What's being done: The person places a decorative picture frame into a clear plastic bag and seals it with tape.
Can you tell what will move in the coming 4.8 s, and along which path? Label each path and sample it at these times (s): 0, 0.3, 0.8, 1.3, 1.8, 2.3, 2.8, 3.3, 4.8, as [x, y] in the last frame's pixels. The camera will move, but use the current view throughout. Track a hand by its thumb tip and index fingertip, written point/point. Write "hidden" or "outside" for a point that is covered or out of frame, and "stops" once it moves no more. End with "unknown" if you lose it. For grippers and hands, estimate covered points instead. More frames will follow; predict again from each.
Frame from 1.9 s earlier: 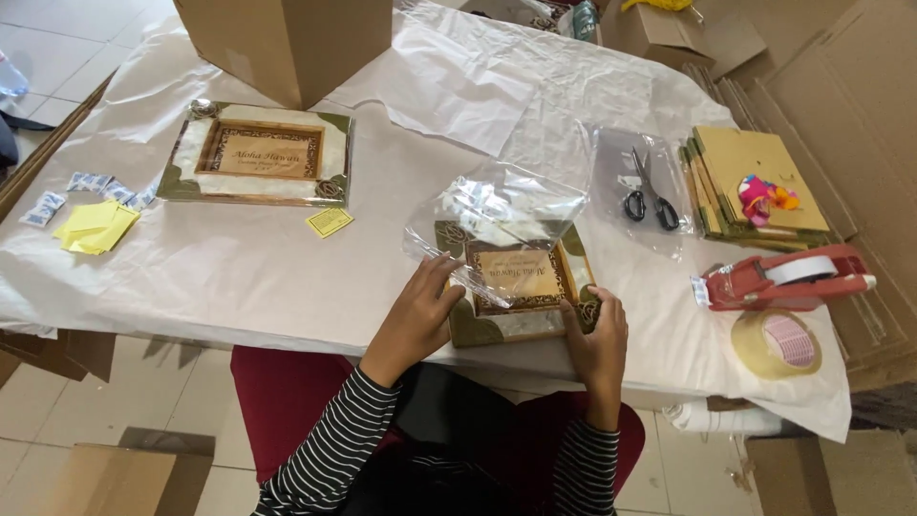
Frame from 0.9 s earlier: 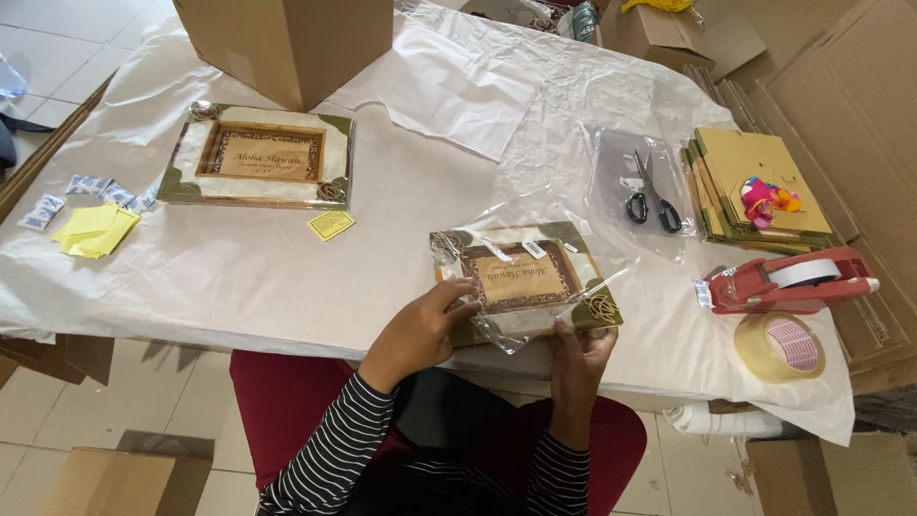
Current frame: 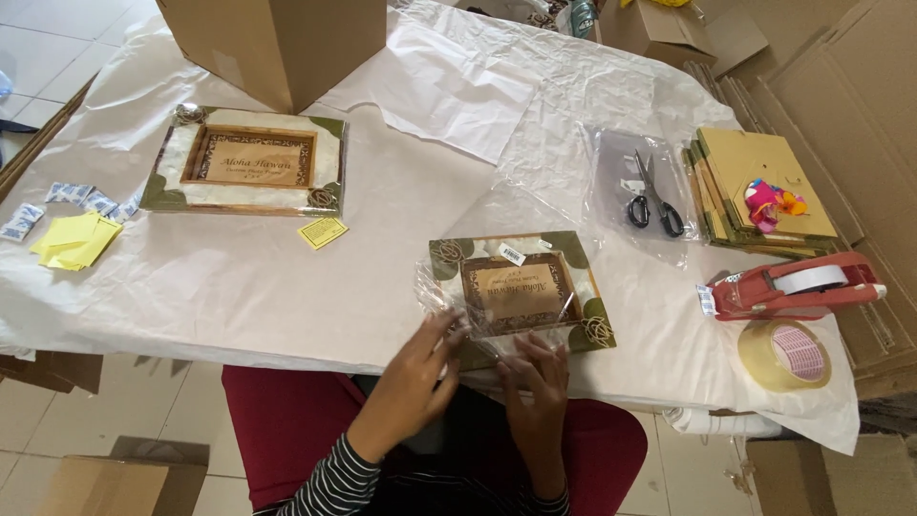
clear plastic bag with barcode sticker: [504, 275] [504, 276] [502, 279] [500, 281] [494, 279] [497, 275] [490, 272] [490, 274] [467, 261]
left hand: [460, 366]/[468, 324] [433, 331]/[435, 313] [415, 319]/[416, 305] [413, 316]/[406, 325] [391, 318]/[399, 301] [399, 326]/[405, 319] [402, 328]/[403, 313] [404, 330]/[407, 311] [415, 328]/[426, 332]
right hand: [500, 367]/[503, 361] [505, 372]/[501, 364] [506, 376]/[500, 368] [496, 382]/[498, 367] [508, 388]/[504, 378] [547, 372]/[546, 369] [545, 354]/[547, 363] [536, 360]/[541, 352] [507, 331]/[506, 345]

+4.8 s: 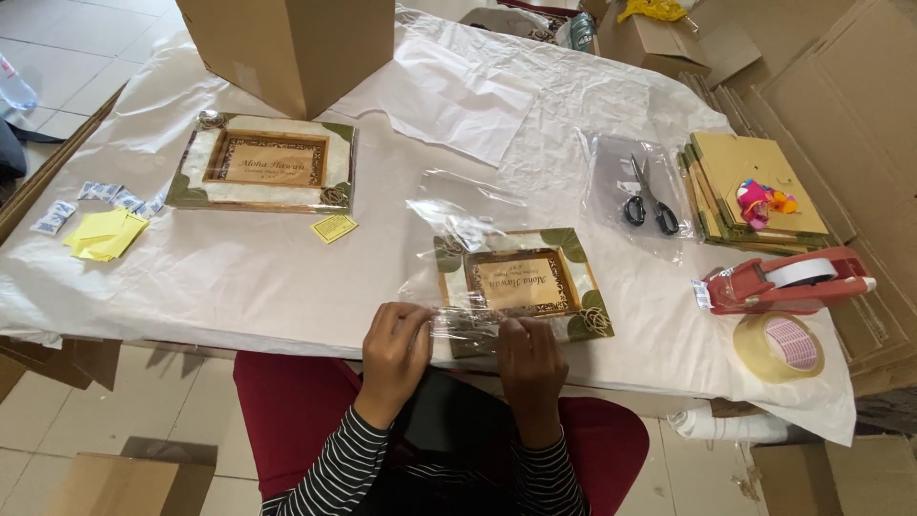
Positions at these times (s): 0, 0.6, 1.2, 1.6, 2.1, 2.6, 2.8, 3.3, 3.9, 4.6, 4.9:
decorative picture frame with green corners: [520, 287] [520, 287] [520, 287] [520, 287] [523, 290] [527, 290] [527, 291] [561, 260] [540, 268] [517, 244] [520, 244]
clear plastic bag with barcode sticker: [470, 251] [468, 195] [495, 115] [476, 146] [471, 147] [472, 149] [471, 148] [470, 143] [477, 146] [444, 124] [436, 125]
left hand: [422, 314]/[432, 318] [484, 319]/[485, 316] [446, 189]/[475, 165] [443, 204]/[463, 179] [430, 213]/[461, 173] [429, 220]/[460, 169] [430, 216]/[461, 169] [430, 211]/[457, 165] [433, 206]/[455, 165] [451, 209]/[454, 172] [438, 208]/[461, 173]
right hand: [508, 317]/[508, 330] [545, 275]/[547, 272] [531, 190]/[517, 170] [512, 233]/[508, 225] [527, 259]/[543, 241] [527, 259]/[549, 246] [528, 257]/[546, 250] [540, 225]/[543, 236] [525, 226]/[529, 241] [541, 212]/[546, 236] [556, 215]/[565, 237]

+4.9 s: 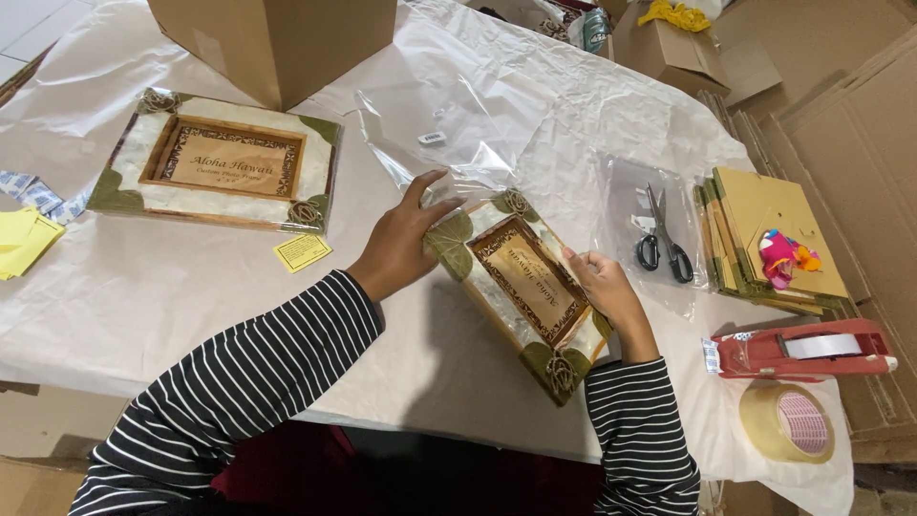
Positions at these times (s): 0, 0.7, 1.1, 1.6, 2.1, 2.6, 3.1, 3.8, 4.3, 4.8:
decorative picture frame with green corners: [523, 285] [526, 279] [523, 280] [521, 278] [519, 278] [513, 274] [501, 270] [490, 267] [476, 272] [470, 272]
clear plastic bag with barcode sticker: [438, 143] [432, 139] [436, 139] [446, 135] [451, 134] [453, 133] [465, 129] [468, 129] [480, 136] [484, 137]
left hand: [432, 243]/[464, 204] [426, 234]/[458, 205] [425, 234]/[453, 207] [430, 224]/[447, 203] [425, 219]/[439, 198] [426, 210]/[438, 194] [415, 194]/[424, 185] [408, 193]/[418, 180] [410, 196]/[416, 176] [409, 178]/[406, 170]
right hand: [567, 254]/[572, 279] [571, 251]/[582, 276] [553, 273]/[570, 269] [539, 269]/[554, 258] [541, 269]/[556, 258] [538, 265]/[555, 255] [526, 270]/[543, 265] [536, 267]/[550, 262] [522, 278]/[535, 251] [520, 285]/[541, 259]

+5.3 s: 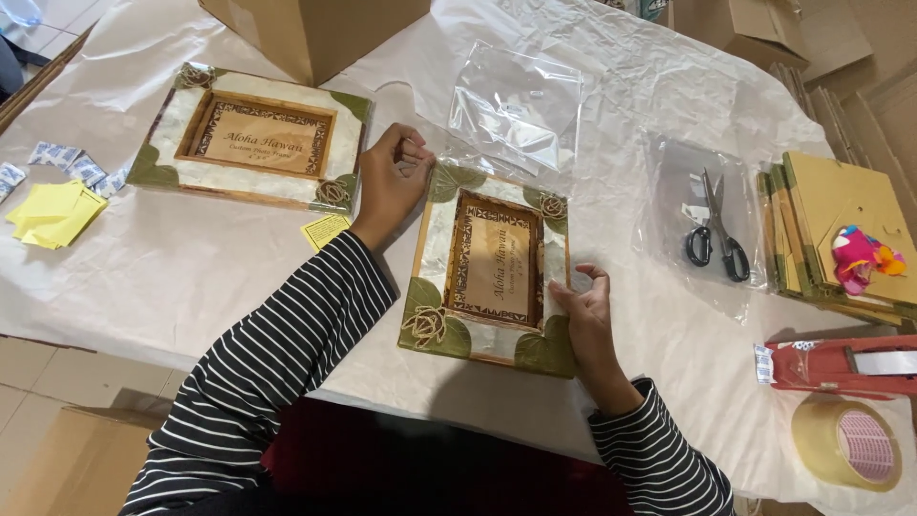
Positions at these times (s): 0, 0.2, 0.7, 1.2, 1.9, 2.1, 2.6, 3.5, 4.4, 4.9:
decorative picture frame with green corners: [494, 262] [496, 261] [501, 256] [531, 230] [543, 256] [540, 260] [543, 265] [543, 259] stops
clear plastic bag with barcode sticker: [513, 115] [514, 114] [518, 102] [601, 71] [681, 66] [694, 58] [713, 41] [704, 42] stops
left hand: [430, 158]/[421, 146] [434, 162]/[427, 153] [438, 163]/[438, 160] [429, 134]/[443, 122] [464, 182]/[487, 150] [459, 187]/[477, 143] [464, 186]/[489, 154] [463, 187]/[480, 159] [444, 181]/[456, 160] [438, 165]/[445, 170]
right hand: [551, 279]/[575, 260] [556, 277]/[581, 263] [560, 273]/[585, 262] [581, 276]/[612, 270] [561, 296]/[640, 275] [569, 301]/[649, 278] [712, 280]/[701, 228] [698, 272]/[659, 260] [691, 268]/[649, 264] [688, 274]/[655, 263]

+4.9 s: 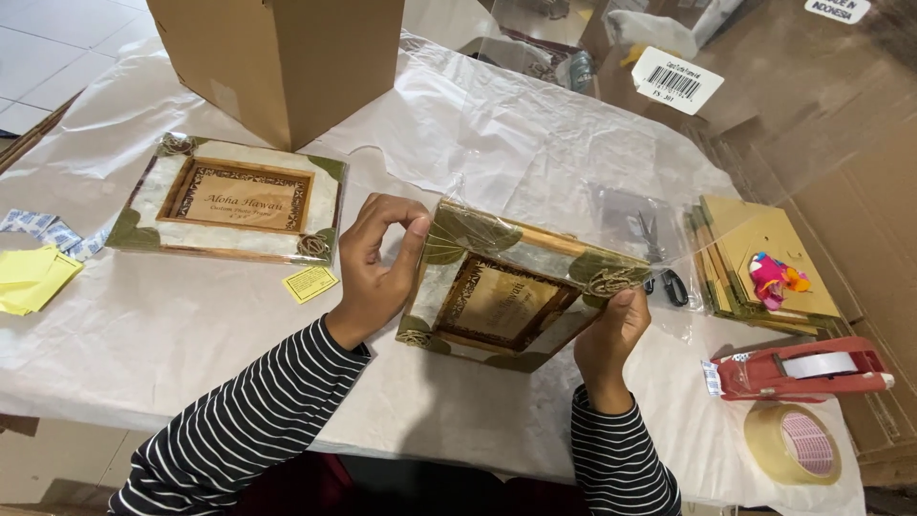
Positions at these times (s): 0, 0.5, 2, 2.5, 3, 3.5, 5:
clear plastic bag with barcode sticker: [616, 118] [607, 113] [594, 126] [591, 132] [589, 144] [589, 152] [584, 159]
left hand: [422, 216]/[428, 220] [416, 222]/[424, 227] [435, 243]/[441, 209] [439, 247]/[440, 216] [434, 260]/[436, 233] [430, 272]/[437, 248] [429, 290]/[444, 269]
right hand: [637, 301]/[608, 294] [631, 294]/[608, 276] [636, 283]/[618, 299] [626, 286]/[606, 303] [602, 297]/[588, 314] [594, 308]/[581, 320] [591, 306]/[563, 266]

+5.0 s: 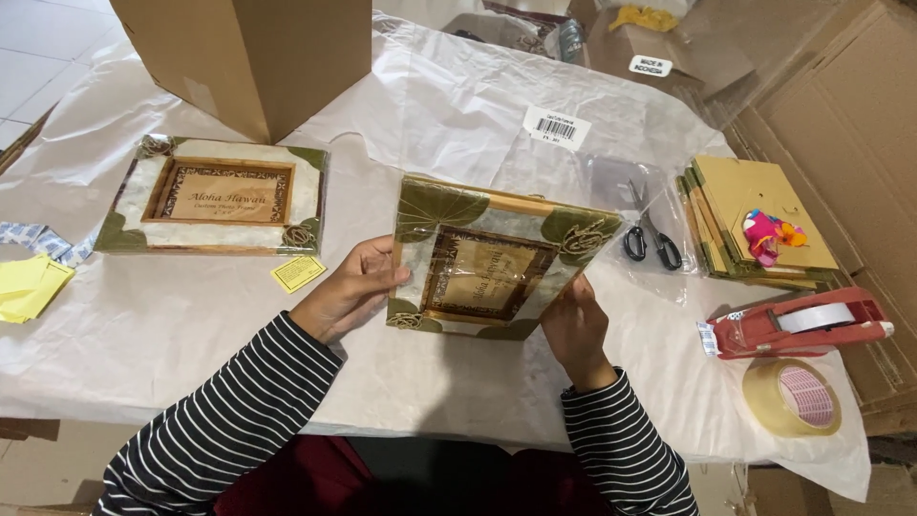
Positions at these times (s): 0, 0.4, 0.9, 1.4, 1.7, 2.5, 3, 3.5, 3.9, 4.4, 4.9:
clear plastic bag with barcode sticker: [559, 129] [567, 162] [564, 146] [550, 143] [546, 152] [539, 163] [533, 163] [534, 174] [525, 178] [520, 181] [517, 178]
left hand: [411, 273]/[426, 252] [421, 297]/[436, 246] [416, 284]/[423, 258] [410, 283]/[412, 270] [409, 288]/[412, 275] [408, 309]/[414, 292] [404, 309]/[410, 292] [408, 316]/[414, 301] [405, 319]/[411, 306] [405, 326]/[402, 323] [403, 325]/[388, 331]
right hand: [578, 278]/[549, 241] [582, 286]/[557, 249] [584, 288]/[544, 270] [566, 284]/[555, 301] [562, 287]/[552, 305] [547, 301]/[546, 317] [543, 301]/[544, 318] [529, 302]/[529, 318] [519, 311]/[522, 321] [515, 314]/[515, 324] [514, 319]/[516, 326]

